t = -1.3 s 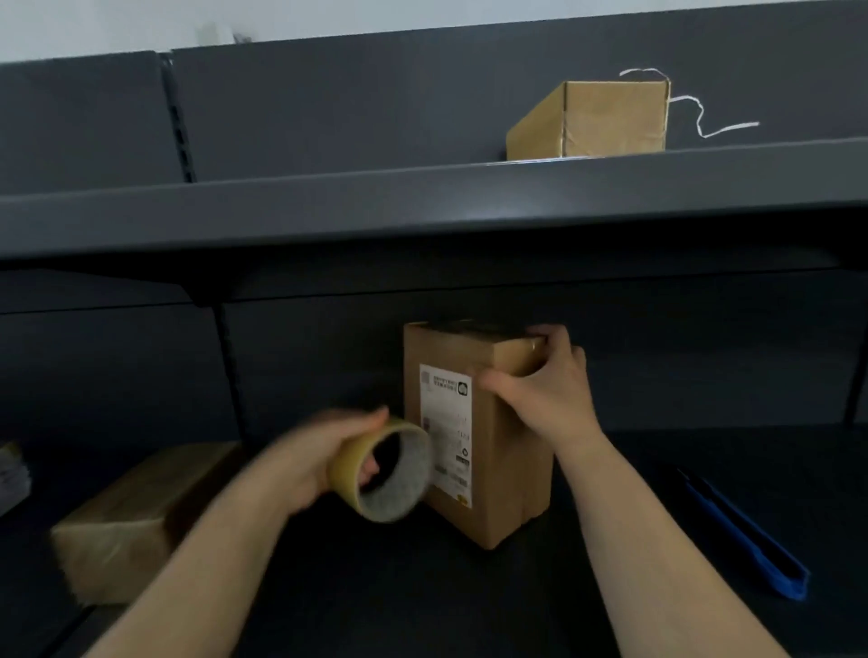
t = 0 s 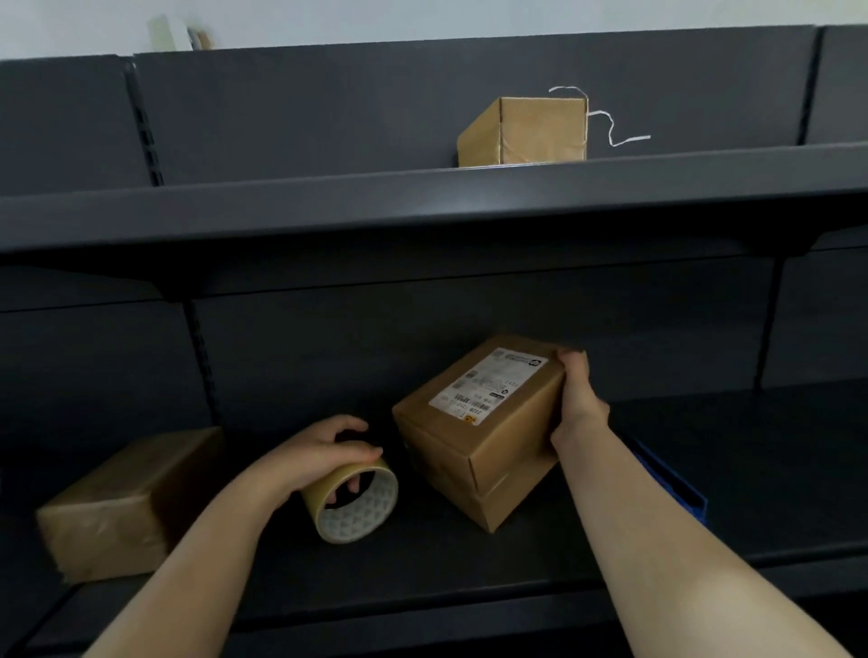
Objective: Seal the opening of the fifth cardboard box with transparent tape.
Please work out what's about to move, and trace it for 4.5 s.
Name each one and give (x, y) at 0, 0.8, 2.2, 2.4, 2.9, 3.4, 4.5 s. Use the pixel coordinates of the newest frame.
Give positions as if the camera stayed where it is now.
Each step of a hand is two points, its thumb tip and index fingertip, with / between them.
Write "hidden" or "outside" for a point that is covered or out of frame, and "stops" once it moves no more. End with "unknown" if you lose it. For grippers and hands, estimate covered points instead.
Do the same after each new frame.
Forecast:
brown cardboard box with white shipping label: (483, 429) (470, 483) (468, 399) (471, 394) (475, 389) (472, 414) (467, 446)
roll of yellowish transparent tape: (350, 498) (273, 543) (396, 414) (385, 465) (412, 497) (416, 510) (367, 477)
left hand: (386, 446)/(380, 432) (326, 493)/(357, 468) (387, 381)/(399, 391) (409, 407)/(409, 422) (438, 436)/(434, 468) (450, 454)/(434, 461) (397, 419)/(398, 425)
right hand: (560, 342)/(576, 387) (381, 614)/(357, 530) (470, 335)/(506, 305) (481, 322)/(517, 303) (514, 304)/(546, 310) (531, 325)/(549, 361) (413, 425)/(432, 403)

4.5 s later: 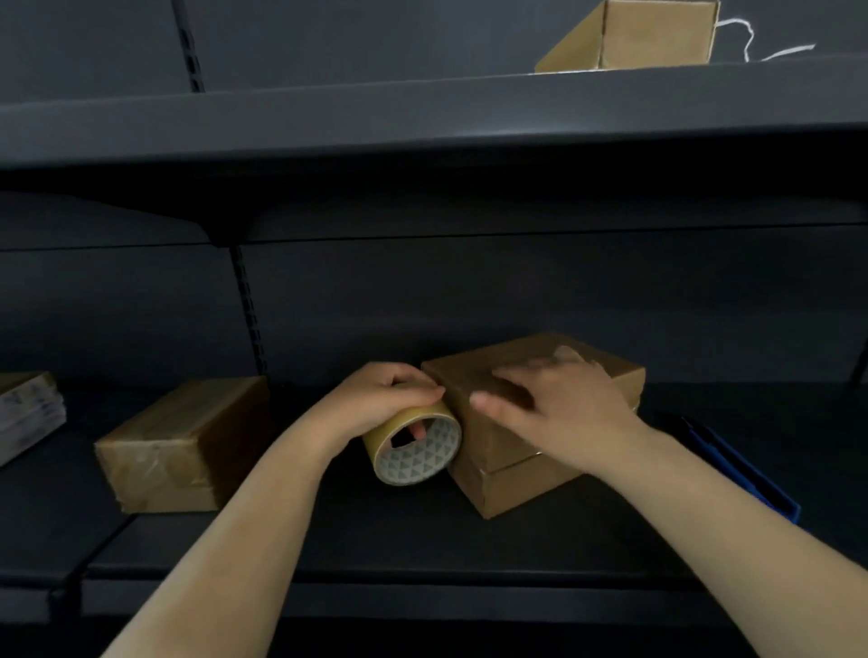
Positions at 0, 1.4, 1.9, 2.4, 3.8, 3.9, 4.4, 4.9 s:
brown cardboard box with white shipping label: (529, 421) (480, 397) (486, 390) stops
roll of yellowish transparent tape: (412, 441) (457, 485) (511, 504) (522, 504) (513, 507) (513, 507) (508, 514) (373, 479)
blue utility knife: (739, 468) (739, 468) (737, 471) (735, 473) (742, 520) stops
left hand: (448, 384)/(447, 390) (482, 445)/(485, 413) (525, 435)/(505, 395) (528, 442)/(508, 400) (517, 436)/(515, 435) (518, 433)/(522, 445) (521, 449)/(523, 442) (397, 418)/(397, 416)
right hand: (470, 392)/(484, 370) (485, 391)/(469, 371) (506, 384)/(481, 363) (688, 456)/(722, 466) (621, 431)/(610, 398) (567, 369)/(547, 331) (485, 425)/(470, 350) (484, 434)/(491, 359)

